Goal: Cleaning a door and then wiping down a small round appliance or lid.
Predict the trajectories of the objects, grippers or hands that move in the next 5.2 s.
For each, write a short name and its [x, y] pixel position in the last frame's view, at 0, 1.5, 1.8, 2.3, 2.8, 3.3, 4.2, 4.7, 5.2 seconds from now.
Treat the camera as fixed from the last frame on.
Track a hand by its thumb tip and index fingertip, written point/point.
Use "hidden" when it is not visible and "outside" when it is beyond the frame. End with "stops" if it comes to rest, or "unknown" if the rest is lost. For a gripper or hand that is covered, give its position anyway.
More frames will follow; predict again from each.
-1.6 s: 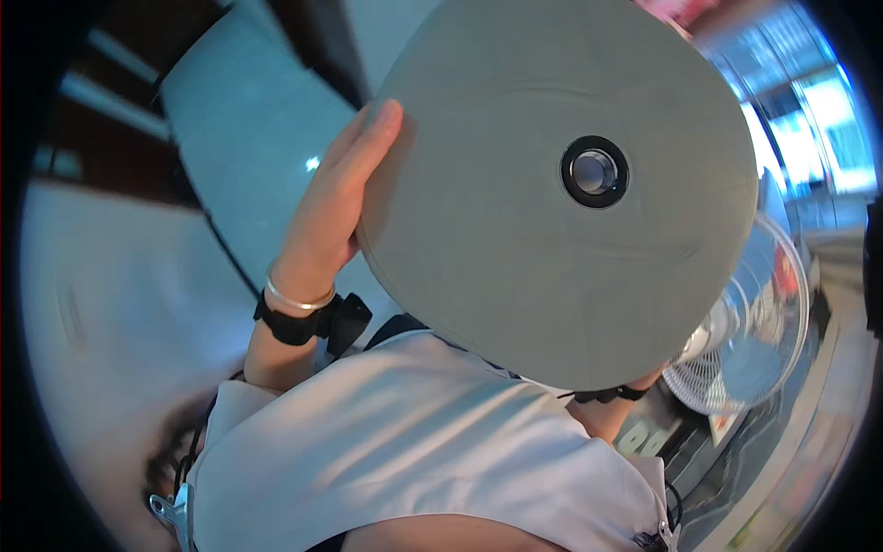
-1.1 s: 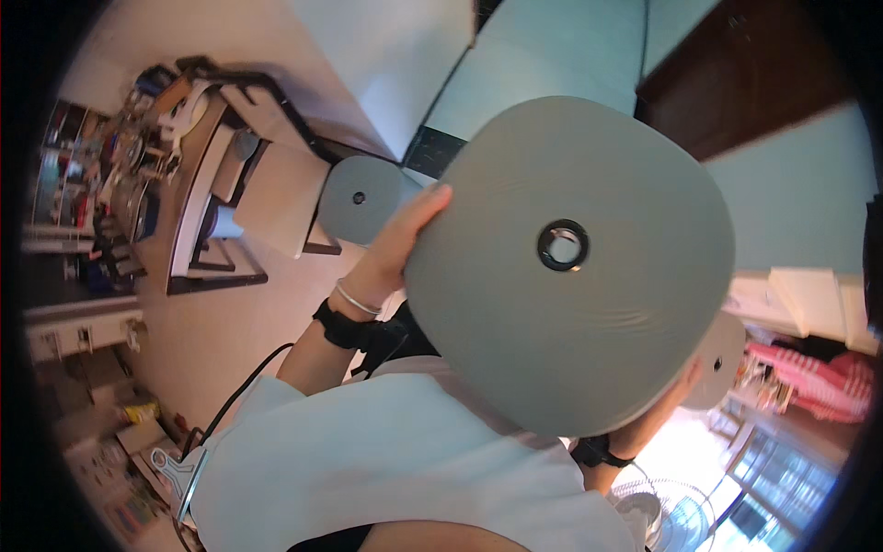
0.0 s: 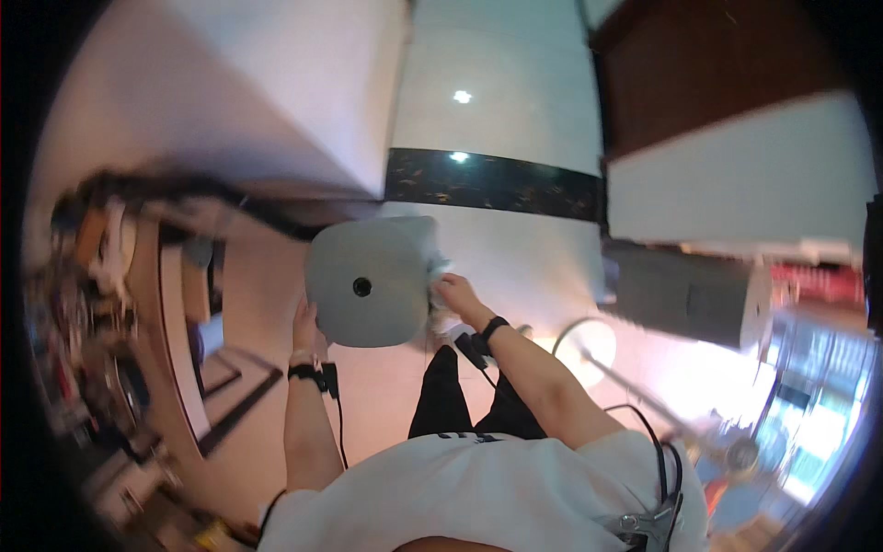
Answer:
grey cleaning cloth: [437, 283] [734, 325] [741, 317] [728, 336] [747, 275] [753, 288] [742, 299] [745, 291] [736, 308]
left hand: [317, 302]/[312, 287] [736, 281]/[746, 264] [734, 285]/[744, 268] [735, 280]/[745, 264] [739, 258]/[735, 238] [746, 324]/[755, 312] [730, 270]/[740, 253] [743, 312]/[755, 303] [716, 278]/[724, 265]
right hand: [432, 282]/[431, 285] [734, 322]/[739, 333] [746, 310]/[752, 314] [719, 325]/[733, 327] [743, 272]/[753, 266] [742, 333]/[745, 332] [744, 272]/[750, 272] [742, 325]/[740, 332] [733, 291]/[738, 287]

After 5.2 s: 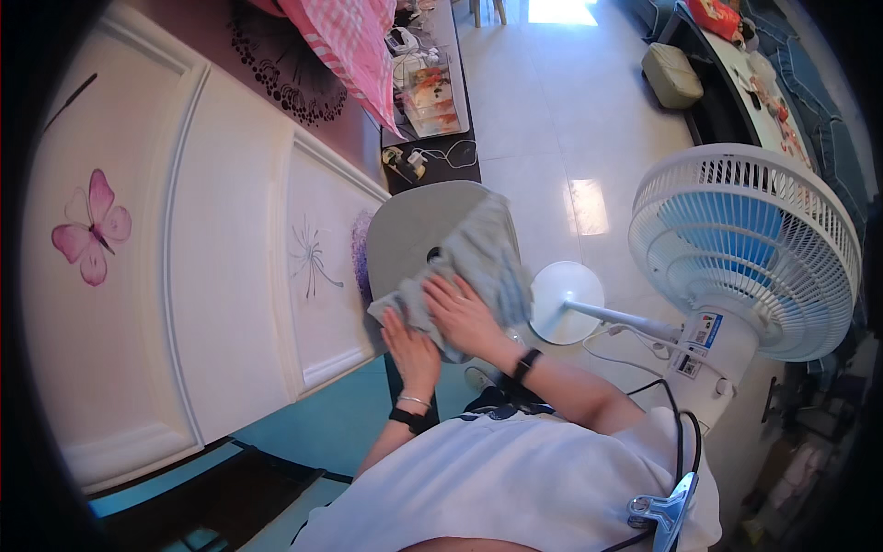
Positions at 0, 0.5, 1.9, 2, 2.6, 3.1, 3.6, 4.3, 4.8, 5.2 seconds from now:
grey plastic stool: [435, 254] [435, 254] [430, 251] [447, 293] outside outside outside outside hidden hidden
grey cleaning cloth: [459, 276] [436, 228] [561, 272] [592, 296] [529, 480] outside [493, 537] outside [470, 495] [485, 405]
left hand: [427, 332]/[407, 313] [418, 227]/[407, 206] [317, 266]/[344, 258] [303, 301]/[331, 282] outside outside outside [482, 549]/[483, 533] [429, 500]/[444, 483] [446, 410]/[438, 395]
right hand: [434, 316]/[427, 292] [434, 211]/[433, 189] [547, 222]/[528, 236] [576, 239]/[558, 250] [613, 496]/[590, 489] outside [461, 547]/[472, 541] outside [527, 457]/[522, 445] [500, 392]/[496, 384]

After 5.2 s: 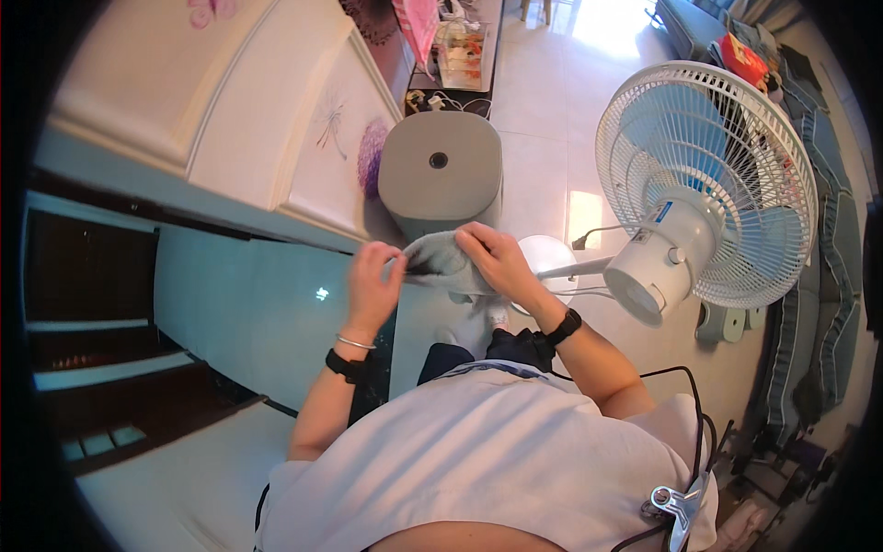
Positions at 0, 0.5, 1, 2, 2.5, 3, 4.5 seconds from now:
grey cleaning cloth: [444, 265] [456, 234] [418, 224] [438, 154] [449, 177] [441, 160] hidden
left hand: [406, 269]/[403, 252] [431, 217]/[433, 223] [373, 176]/[372, 167] [419, 141]/[412, 123] [416, 215]/[398, 193] [459, 127]/[450, 107] [368, 160]/[384, 164]
right hand: [461, 238]/[459, 238] [457, 207]/[461, 185] [475, 209]/[483, 204] [438, 134]/[443, 116] [422, 205]/[432, 182] [467, 125]/[476, 123] [526, 168]/[511, 176]

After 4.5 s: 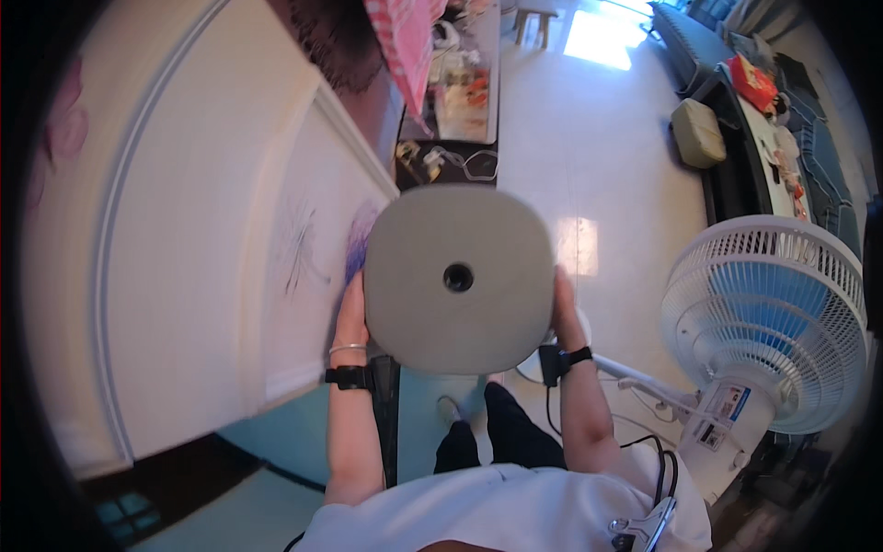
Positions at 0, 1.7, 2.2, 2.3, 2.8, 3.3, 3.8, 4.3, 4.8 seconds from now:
grey plastic stool: [458, 277] outside outside outside outside stops
grey cleaning cloth: hidden hidden outside outside outside [526, 432] [607, 376] [622, 337] [587, 214]
white pedestal fan with blue blades: [748, 356] [748, 356] [748, 356] [748, 356] [748, 356] [748, 356] [757, 360] [789, 249] [760, 146]
left hand: [360, 268]/[381, 268] outside outside outside outside/[433, 544] [532, 449]/[532, 432] [629, 404]/[631, 372] [654, 338]/[657, 313] [653, 224]/[650, 214]
right hand: [559, 265]/[538, 272] outside outside outside outside [643, 394]/[650, 377] [652, 397]/[663, 384] [680, 321]/[690, 312] [639, 228]/[647, 214]

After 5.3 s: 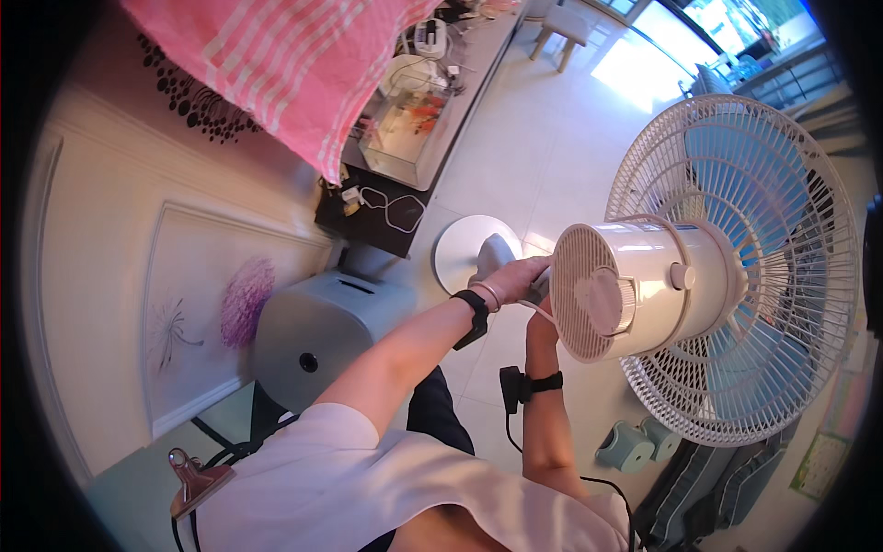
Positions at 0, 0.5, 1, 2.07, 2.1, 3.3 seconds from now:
grey cleaning cloth: [499, 259] [391, 307] [287, 458] [304, 333] [303, 330] [305, 338]
white pedestal fan with blue blades: [697, 276] [677, 211] [670, 206] stops
left hand: [538, 294]/[552, 263] [372, 307]/[382, 295] [265, 476]/[266, 446] [295, 330]/[272, 316] [292, 325]/[269, 311] [302, 405]/[292, 401]
right hand: [536, 291]/[553, 278] [548, 260]/[569, 247] [346, 463]/[325, 432] [298, 309]/[297, 281] [295, 307]/[294, 281] [336, 304]/[338, 295]

